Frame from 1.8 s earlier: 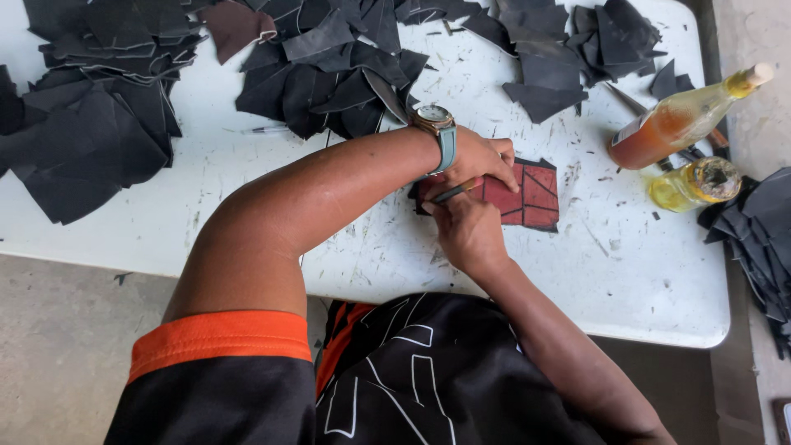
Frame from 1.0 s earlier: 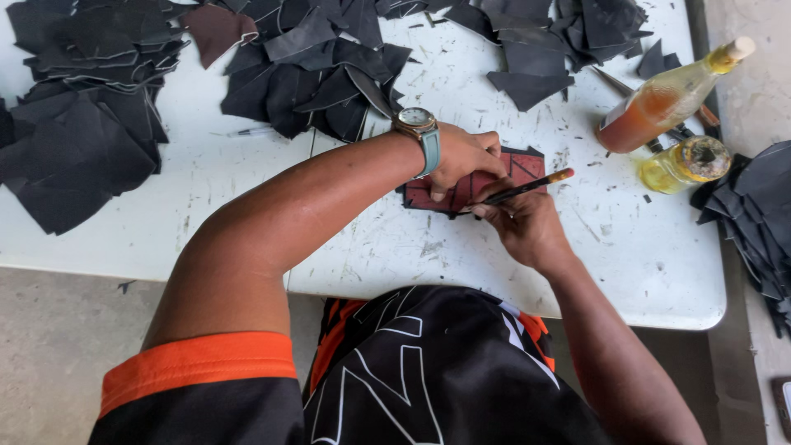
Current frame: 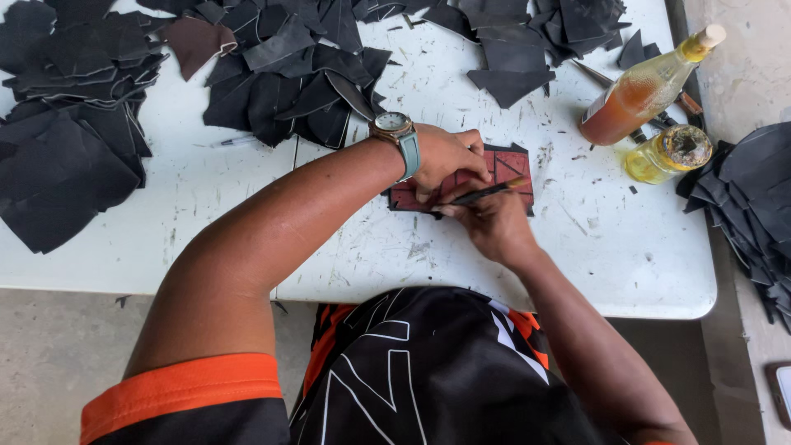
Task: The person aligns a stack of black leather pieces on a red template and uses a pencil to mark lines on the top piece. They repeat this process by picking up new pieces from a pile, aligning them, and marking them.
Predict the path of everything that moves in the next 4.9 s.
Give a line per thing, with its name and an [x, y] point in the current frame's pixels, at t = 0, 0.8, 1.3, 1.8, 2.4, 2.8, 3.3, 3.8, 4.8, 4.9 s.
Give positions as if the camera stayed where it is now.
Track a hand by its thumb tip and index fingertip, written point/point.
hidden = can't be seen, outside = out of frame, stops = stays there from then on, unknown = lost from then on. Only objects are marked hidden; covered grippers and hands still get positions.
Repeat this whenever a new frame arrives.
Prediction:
black pencil with orange eraser: [484, 193] [568, 188] [528, 187] [572, 195] [464, 109] [392, 130] [419, 84] [419, 86] [456, 90] [449, 85]
left hand: [410, 198]/[483, 181] [414, 194]/[476, 178] [445, 204]/[475, 175] [448, 200]/[483, 173] [495, 228]/[484, 190] [495, 216]/[480, 182] [492, 224]/[484, 172] [487, 211]/[484, 172] stops
right hand: [446, 209]/[443, 206] [505, 203]/[503, 198] [488, 207]/[485, 203] [532, 209]/[533, 204] [426, 157]/[426, 153] [385, 175]/[391, 168] [395, 121]/[399, 116] [405, 128]/[411, 125] [429, 130]/[436, 125] [426, 129]/[431, 124]

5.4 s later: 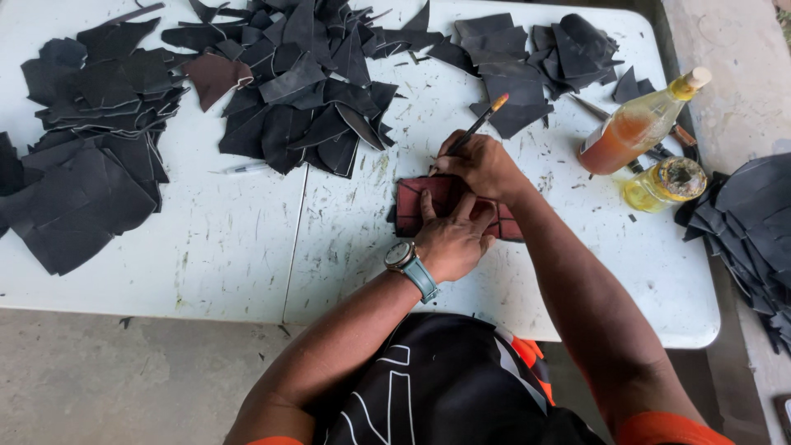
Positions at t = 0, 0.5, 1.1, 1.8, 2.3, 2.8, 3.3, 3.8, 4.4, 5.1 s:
black pencil with orange eraser: [470, 133] [514, 132] [547, 136] [575, 155] [520, 171] [555, 156] outside [691, 202] [660, 208] outside
red template with black lines: [461, 209] [461, 209] [461, 209] [461, 209] [461, 209] [492, 224] [450, 209] stops
black leather patchwork panel: hidden hidden hidden hidden [474, 206] [490, 219] [657, 220] [528, 160] [536, 175] outside
left hand: [490, 242]/[489, 210] [494, 239]/[490, 211] [506, 232]/[499, 205] [504, 232]/[511, 193] [476, 258]/[475, 182] [490, 265]/[487, 178] [513, 258]/[550, 231] [506, 180]/[509, 152] [392, 149]/[483, 136] [468, 168]/[499, 121]
right hand: [432, 164]/[436, 161] [470, 164]/[474, 165] [521, 166]/[525, 165] [533, 177]/[534, 175] [536, 193]/[531, 171] [537, 194]/[532, 185] [711, 164]/[704, 160] [617, 224]/[609, 180] [579, 228]/[588, 188] outside

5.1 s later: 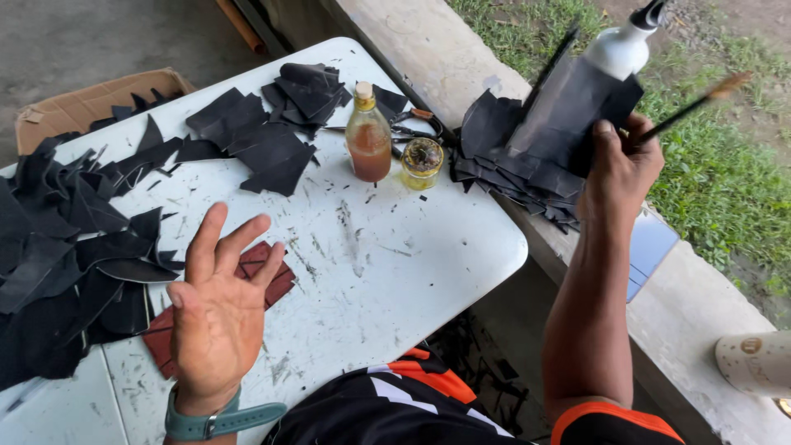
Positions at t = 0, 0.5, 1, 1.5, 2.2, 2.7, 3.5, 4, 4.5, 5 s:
black pencil with orange eraser: [680, 114] [445, 193] [270, 253] [334, 206] [197, 365] [149, 360] [286, 230] [275, 197] [275, 197] hidden
red template with black lines: [222, 307] [222, 307] [208, 334] [280, 265] [294, 265] [294, 265] [290, 221] [289, 206] stops
black leather patchwork panel: [572, 114] [525, 152] hidden hidden hidden hidden [508, 154] stops
small bunch of black leather scraps: hidden hidden hidden hidden [35, 277] outside [282, 343] [287, 334] [291, 298] [285, 290]
left hand: [171, 291]/[222, 206] [354, 437]/[361, 380] [271, 433]/[273, 405] [104, 354]/[61, 340] [87, 340]/[58, 328] outside [278, 338]/[253, 321] [286, 321]/[272, 312] [250, 302]/[245, 278] [232, 302]/[231, 291]
right hand: [601, 122]/[612, 115] [513, 151]/[525, 140] [279, 305]/[272, 239] [329, 253]/[338, 213] [191, 333]/[134, 327] [165, 332]/[110, 329] [294, 243]/[282, 202] [306, 318]/[304, 289] [343, 237]/[350, 197] [303, 204]/[307, 151]

